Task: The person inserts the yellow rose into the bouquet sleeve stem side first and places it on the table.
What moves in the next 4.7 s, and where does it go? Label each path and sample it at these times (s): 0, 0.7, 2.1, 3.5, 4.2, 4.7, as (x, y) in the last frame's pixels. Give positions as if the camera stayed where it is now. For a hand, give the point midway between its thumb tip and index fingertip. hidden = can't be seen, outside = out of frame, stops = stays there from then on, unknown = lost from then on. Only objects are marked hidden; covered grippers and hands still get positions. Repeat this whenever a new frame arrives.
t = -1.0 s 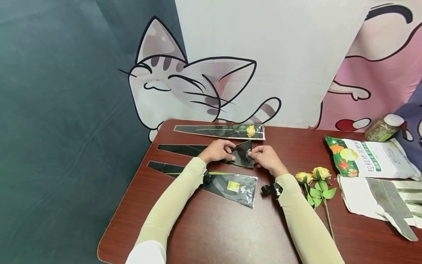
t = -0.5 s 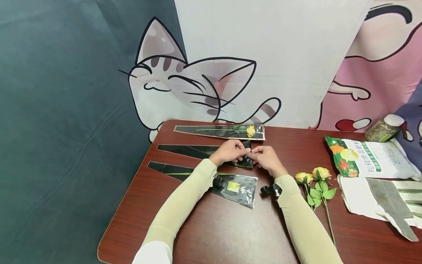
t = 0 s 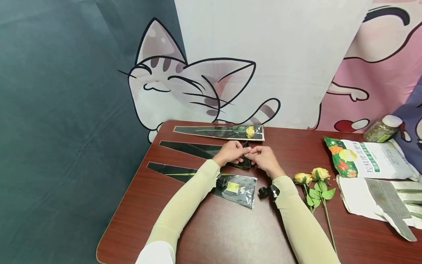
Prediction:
right hand: (247, 156) (249, 154) (252, 155) (311, 187) (312, 209) (309, 221)

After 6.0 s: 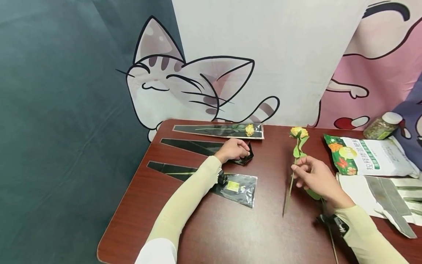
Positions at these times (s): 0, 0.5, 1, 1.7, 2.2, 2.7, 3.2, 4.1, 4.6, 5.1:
black bouquet sleeve: (207, 148) (207, 148) (208, 148) (207, 151) (202, 158) (209, 151) stops
yellow rose: (297, 155) (292, 136) (291, 125) (291, 129) (286, 134) (283, 139) (279, 140) (279, 142) (276, 140) (274, 139)
left hand: (250, 153) (250, 153) (250, 154) (252, 150) (251, 148) (256, 147) (256, 141) stops
right hand: (294, 167) (286, 144) (284, 129) (284, 132) (278, 135) (274, 140) (270, 140) (269, 142) (269, 140) (280, 136)

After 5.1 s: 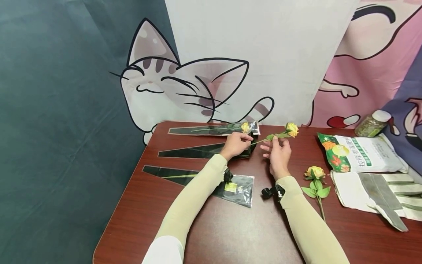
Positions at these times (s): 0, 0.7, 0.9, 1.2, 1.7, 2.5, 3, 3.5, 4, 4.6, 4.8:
black bouquet sleeve: (206, 152) (206, 152) (206, 152) (208, 150) (209, 149) (209, 149) (208, 148) (209, 148) (213, 145) (211, 147) (210, 147)
yellow rose: (270, 139) (270, 141) (268, 141) (264, 142) (259, 143) (257, 143) (254, 145) stops
right hand: (275, 136) (278, 135) (276, 136) (270, 139) (264, 140) (269, 137) (273, 136) (271, 138) (264, 139) (260, 143) (259, 145)

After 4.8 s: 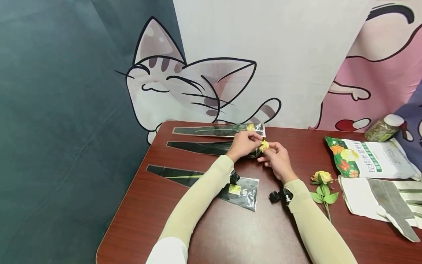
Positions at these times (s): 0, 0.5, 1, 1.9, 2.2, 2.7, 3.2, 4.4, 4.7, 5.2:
yellow rose: (259, 150) (258, 149) (256, 150) (252, 155) (252, 156) (252, 155) (241, 151) (239, 150) (238, 150) (233, 150)
left hand: (262, 141) (260, 141) (257, 140) (261, 142) (260, 142) (262, 142) (248, 140) (236, 145) (235, 147) (230, 168)
right hand: (264, 147) (264, 145) (262, 148) (255, 147) (254, 148) (260, 146) (262, 142) (264, 142) (267, 147) (257, 162)

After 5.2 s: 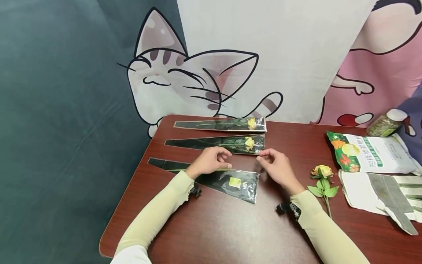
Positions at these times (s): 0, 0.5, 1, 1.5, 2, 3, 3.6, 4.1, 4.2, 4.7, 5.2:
black bouquet sleeve with yellow label: (212, 179) (214, 179) (214, 179) (214, 179) (215, 179) (204, 175) (206, 174) (204, 173) (204, 174) (206, 172) (209, 172)
left hand: (231, 162) (231, 180) (232, 179) (233, 179) (233, 180) (247, 180) (248, 178) (246, 179) (247, 179) (249, 178) (251, 179)
right hand: (258, 157) (251, 176) (251, 181) (256, 175) (254, 184) (253, 181) (248, 183) (251, 179) (253, 180) (256, 181) (264, 179)

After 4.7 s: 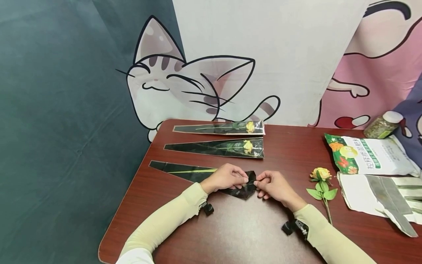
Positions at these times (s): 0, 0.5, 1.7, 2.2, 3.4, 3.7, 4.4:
yellow rose: (324, 197) (324, 197) (324, 197) (324, 198) (315, 180) (313, 167) (299, 143)
right hand: (255, 184) (263, 182) (323, 200) (330, 214) (315, 200) (307, 184) (286, 154)

